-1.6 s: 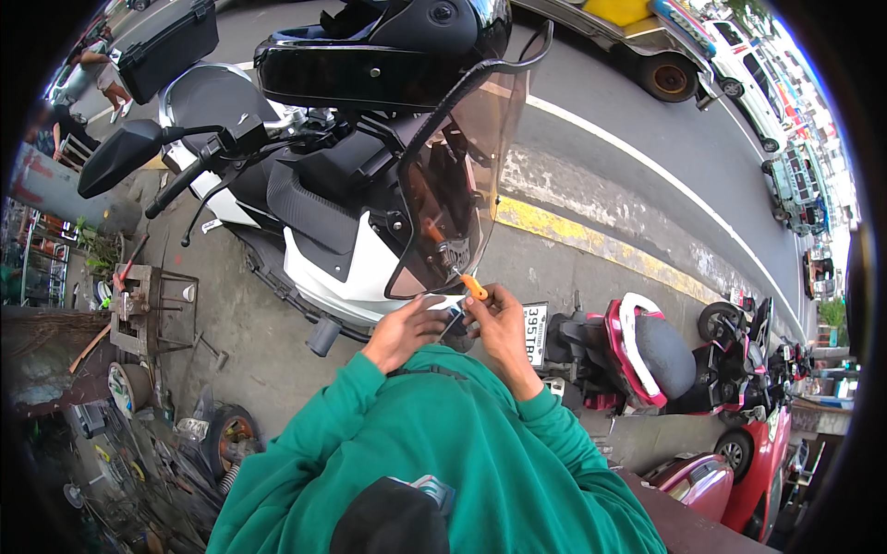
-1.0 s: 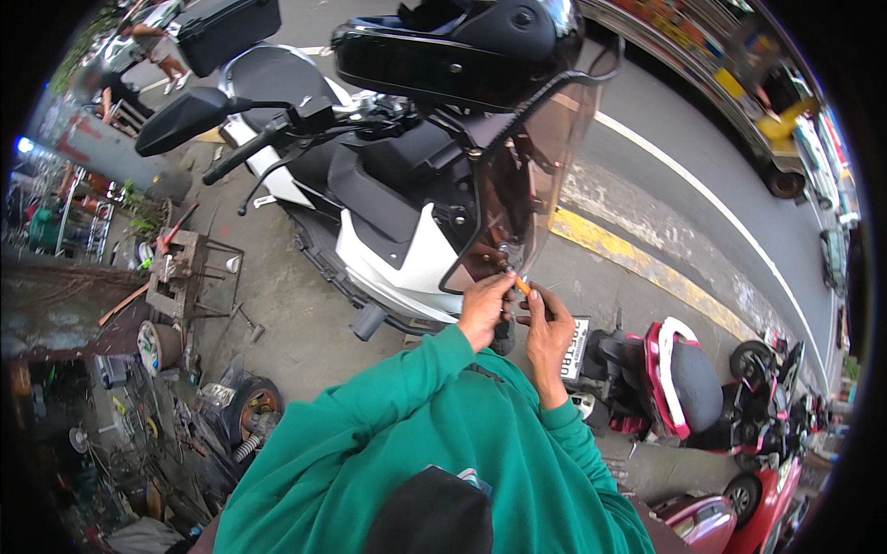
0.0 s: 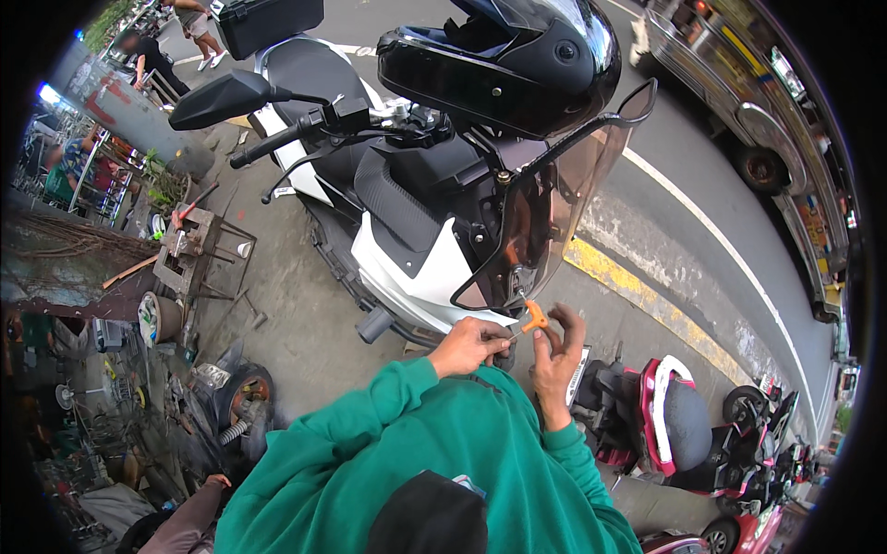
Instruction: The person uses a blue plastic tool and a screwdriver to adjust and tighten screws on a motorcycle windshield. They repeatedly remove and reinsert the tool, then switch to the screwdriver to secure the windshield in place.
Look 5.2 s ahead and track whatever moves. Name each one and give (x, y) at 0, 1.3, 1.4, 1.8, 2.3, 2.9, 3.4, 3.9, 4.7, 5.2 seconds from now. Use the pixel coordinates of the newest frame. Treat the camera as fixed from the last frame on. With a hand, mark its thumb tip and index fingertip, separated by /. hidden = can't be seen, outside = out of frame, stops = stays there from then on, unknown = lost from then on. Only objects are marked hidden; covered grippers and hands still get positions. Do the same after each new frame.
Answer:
left hand: (506, 345)/(510, 340) (518, 300)/(527, 307) (519, 301)/(529, 310) (522, 322)/(519, 325) (523, 307)/(523, 314) (514, 301)/(521, 307) (508, 325)/(508, 336) (530, 300)/(531, 309) (518, 314)/(528, 319) (508, 339)/(512, 340)
right hand: (539, 328)/(552, 309) (536, 328)/(530, 317) (535, 328)/(529, 316) (539, 324)/(539, 314) (537, 324)/(540, 318) (533, 328)/(530, 317) (530, 325)/(529, 322) (538, 324)/(548, 314) (535, 331)/(531, 318) (542, 321)/(547, 311)

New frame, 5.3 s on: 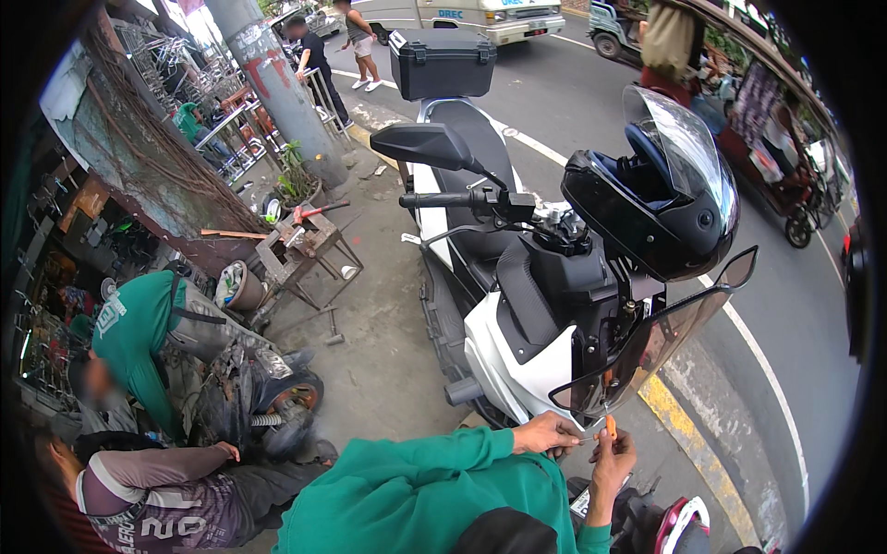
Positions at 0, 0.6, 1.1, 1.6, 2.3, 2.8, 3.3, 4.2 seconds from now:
left hand: (577, 441)/(578, 441) (617, 412)/(613, 426) (613, 414)/(612, 423) (615, 410)/(613, 423) (599, 412)/(599, 425) (619, 404)/(615, 420) (615, 406)/(613, 419) (608, 418)/(604, 429)
right hand: (605, 432)/(607, 433) (615, 436)/(622, 431) (612, 429)/(621, 425) (610, 434)/(615, 428) (606, 431)/(607, 427) (618, 435)/(624, 419) (621, 430)/(626, 424) (608, 437)/(614, 436)

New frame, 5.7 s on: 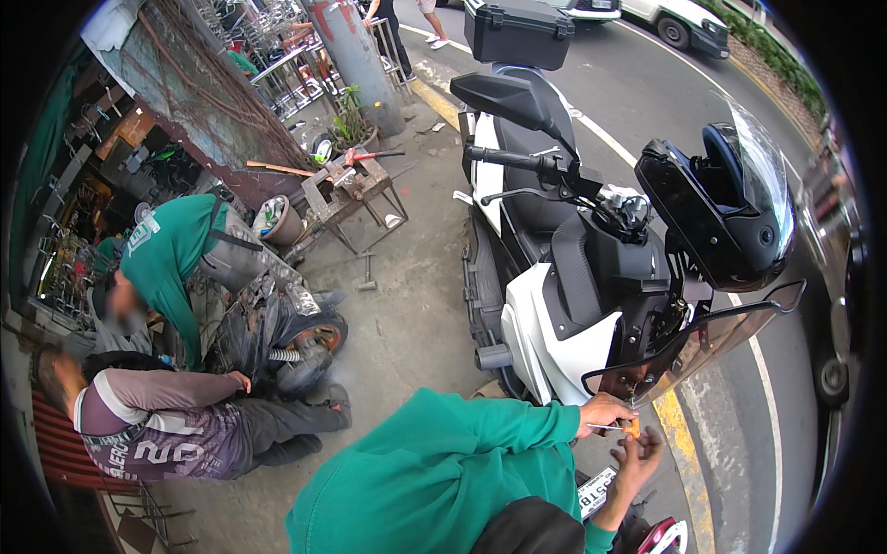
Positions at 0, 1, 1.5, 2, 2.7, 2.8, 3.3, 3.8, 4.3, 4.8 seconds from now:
orange T-handle hex screwdriver: (633, 428) (633, 427) (635, 430) (632, 423) (631, 429) (631, 428) (633, 425) (627, 433) (622, 447) (619, 414)
small silver screw: hidden hidden hidden hidden hidden hidden hidden hidden (618, 419) (583, 394)
left hand: (639, 413)/(632, 424) (639, 410)/(633, 420) (633, 410)/(634, 417) (635, 408)/(633, 417) (637, 408)/(634, 419) (636, 408)/(635, 419) (637, 401)/(636, 416) (625, 402)/(624, 413) (622, 401)/(621, 414) (613, 388)/(604, 384)
right hand: (633, 435)/(641, 428) (630, 435)/(637, 438) (629, 431)/(635, 419) (638, 433)/(629, 433) (634, 440)/(636, 438) (639, 440)/(632, 436) (631, 433)/(636, 433) (625, 428)/(632, 427) (624, 439)/(628, 443) (628, 418)/(624, 415)

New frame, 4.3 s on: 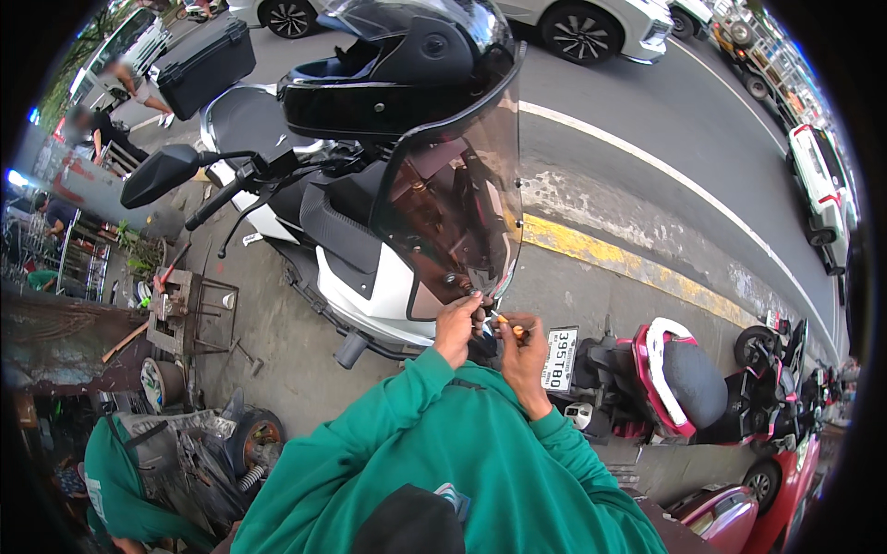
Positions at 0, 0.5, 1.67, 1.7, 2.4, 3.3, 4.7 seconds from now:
orange T-handle hex screwdriver: (516, 330) (506, 294) (512, 300) (511, 300) (524, 346) (514, 467) (543, 464)
small silver screw: (489, 310) (410, 334) (412, 259) (412, 259) (419, 335) hidden hidden
left hand: (478, 294)/(489, 304) (433, 306)/(426, 307) (419, 261)/(424, 268) (419, 262)/(424, 269) (417, 340)/(427, 338) (507, 451)/(516, 441) (434, 425)/(432, 415)
right hand: (511, 322)/(518, 321) (517, 290)/(512, 290) (500, 290)/(501, 289) (501, 290)/(500, 289) (535, 344)/(523, 342) (513, 458)/(513, 459) (544, 460)/(546, 461)

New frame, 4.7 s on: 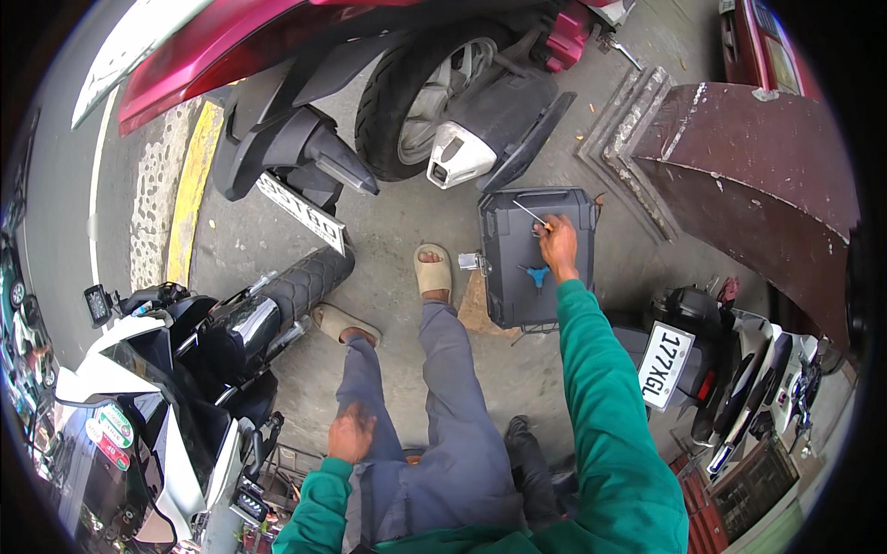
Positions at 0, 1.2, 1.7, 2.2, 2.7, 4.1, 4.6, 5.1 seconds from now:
orange T-handle hex screwdriver: (546, 226) hidden (33, 405) (37, 407) (33, 408) (44, 438) hidden hidden
left hand: (373, 418)/(363, 409) outside outside outside outside outside (66, 474)/(71, 465) (69, 455)/(74, 448)

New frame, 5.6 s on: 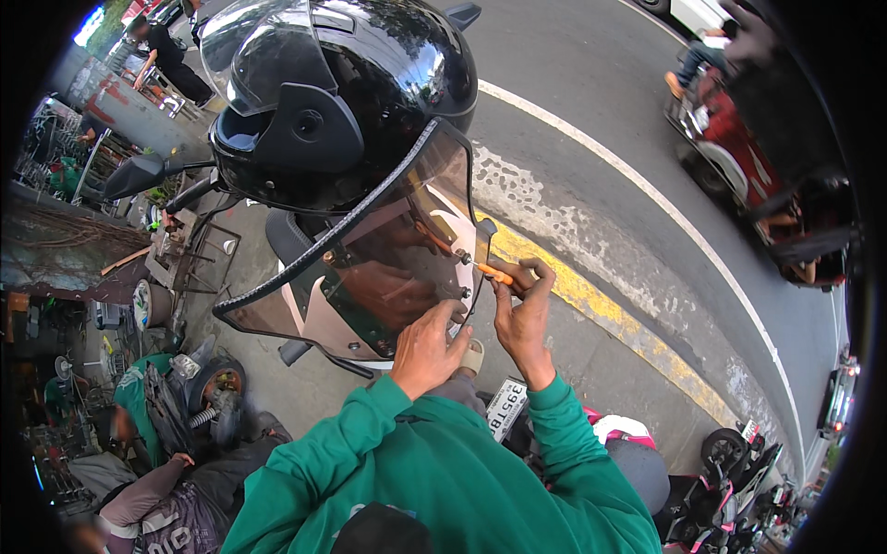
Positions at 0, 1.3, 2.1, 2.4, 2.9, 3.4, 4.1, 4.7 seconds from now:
orange T-handle hex screwdriver: (498, 276) (497, 264) (498, 261) (498, 261) (497, 267) (501, 265) (500, 263) (504, 258)
left hand: (467, 331)/(460, 314) (276, 297)/(270, 289) (276, 287)/(268, 286) (275, 288)/(267, 287) (273, 287)/(265, 285) (278, 288)/(270, 285) (287, 283)/(278, 280) (284, 278)/(277, 275)
right hand: (495, 283)/(499, 265) (504, 271)/(507, 259) (508, 267)/(510, 258) (506, 267)/(510, 259) (503, 275)/(504, 264) (501, 273)/(513, 250) (510, 263)/(508, 255) (503, 273)/(501, 259)

